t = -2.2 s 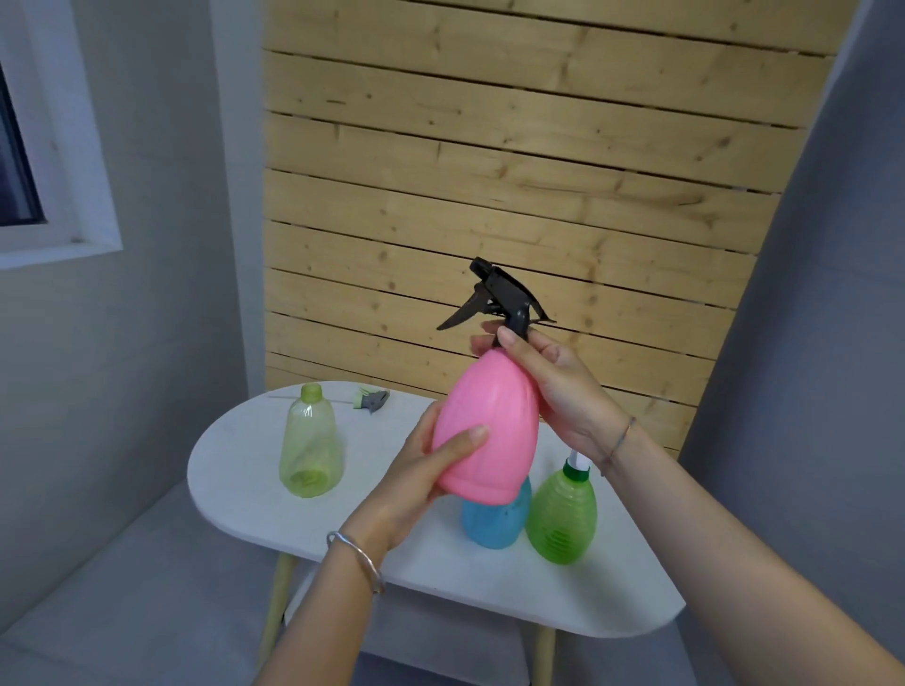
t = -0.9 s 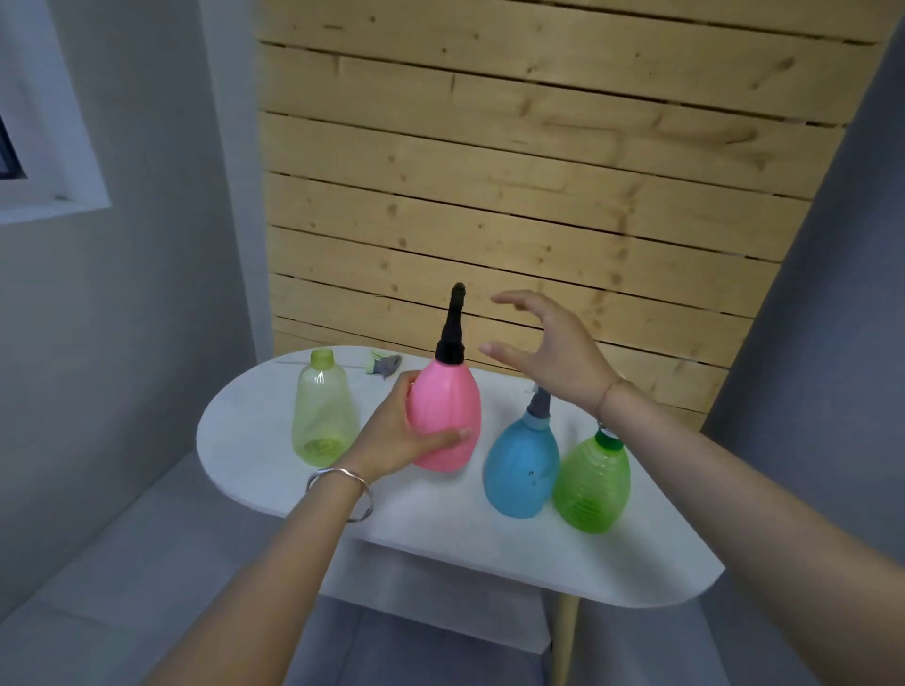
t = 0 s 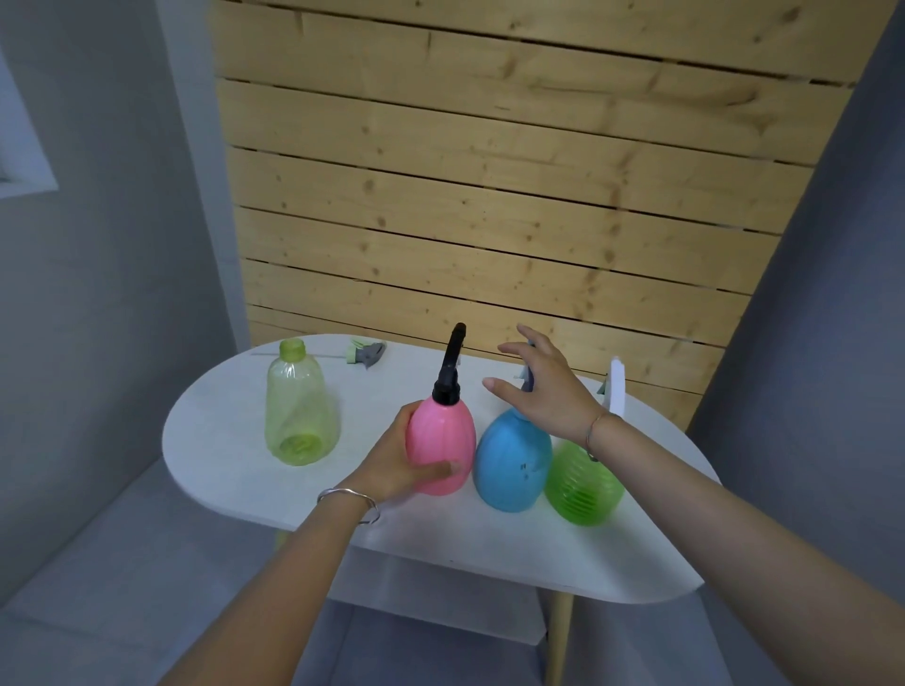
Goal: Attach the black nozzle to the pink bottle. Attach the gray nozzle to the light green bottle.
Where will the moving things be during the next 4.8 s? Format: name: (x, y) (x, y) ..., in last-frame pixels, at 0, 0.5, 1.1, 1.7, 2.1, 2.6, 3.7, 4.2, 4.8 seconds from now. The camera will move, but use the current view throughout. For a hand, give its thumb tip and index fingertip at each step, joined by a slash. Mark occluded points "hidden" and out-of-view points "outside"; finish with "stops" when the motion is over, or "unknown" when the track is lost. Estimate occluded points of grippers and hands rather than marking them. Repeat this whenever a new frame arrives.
light green translucent bottle: (300, 406) (300, 406) (295, 401) (197, 363) (206, 361) (193, 358) (309, 420) stops
gray spray nozzle with pale green trigger: (366, 352) (366, 352) (366, 352) (352, 349) (362, 347) (339, 356) (284, 111) (262, 197) (292, 323)
left hand: (458, 467)/(433, 402) (408, 385)/(371, 343) (326, 403)/(283, 374) (235, 363)/(187, 331) (245, 365)/(200, 333) (232, 363)/(191, 329) (340, 428)/(304, 394) (344, 428)/(307, 393) (344, 422)/(305, 386)
right hand: (485, 377)/(495, 344) (476, 354)/(498, 307) (327, 281)/(358, 271) (348, 331)/(385, 364) (344, 344)/(373, 358) (328, 354)/(372, 362) (318, 145)/(342, 125) (288, 227)/(316, 202) (303, 358)/(296, 334)

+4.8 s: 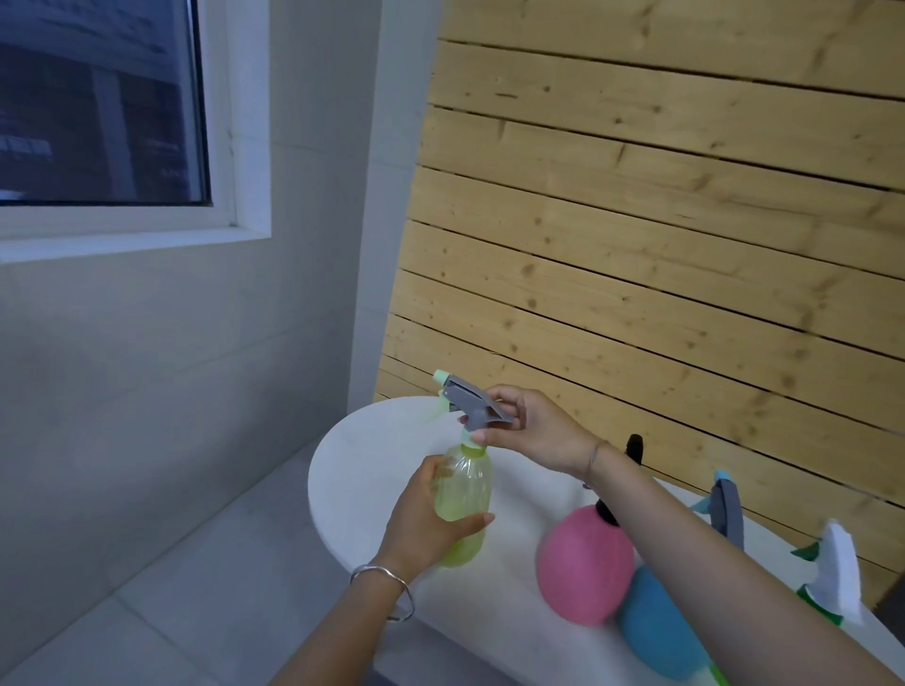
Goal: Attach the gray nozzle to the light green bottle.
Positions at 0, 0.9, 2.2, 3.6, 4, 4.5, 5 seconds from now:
left hand: (495, 513)/(457, 462) (480, 397)/(472, 395) (481, 401)/(470, 397) (479, 528)/(466, 457) (488, 529)/(466, 467) (487, 527)/(465, 462) (481, 525)/(469, 458)
right hand: (474, 438)/(468, 411) (470, 448)/(459, 426) (463, 452)/(459, 430) (459, 450)/(472, 429) (469, 453)/(476, 427) (464, 442)/(482, 434) (477, 454)/(475, 425)

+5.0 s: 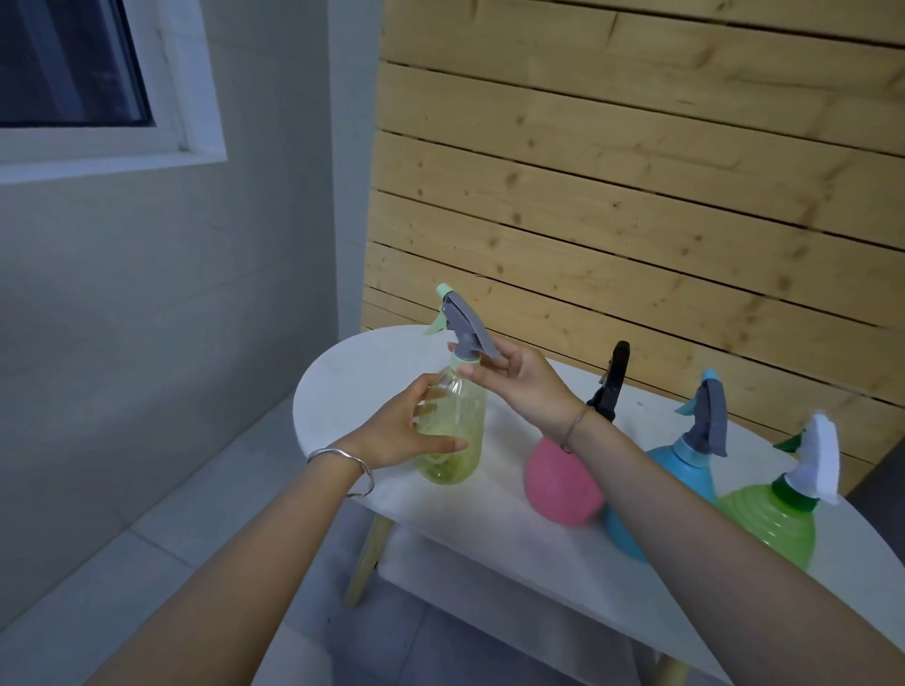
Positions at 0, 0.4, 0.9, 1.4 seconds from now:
light green translucent bottle: (450, 429) (450, 434) (452, 433) (489, 424)
gray spray nozzle with pale green trigger: (465, 324) (470, 327) (473, 328) (513, 329)
left hand: (465, 440)/(453, 377) (477, 439)/(460, 378) (481, 438)/(455, 376) (504, 435)/(479, 373)
right hand: (457, 370)/(454, 341) (450, 375)/(442, 355) (442, 369)/(449, 348) (583, 377)/(584, 340)

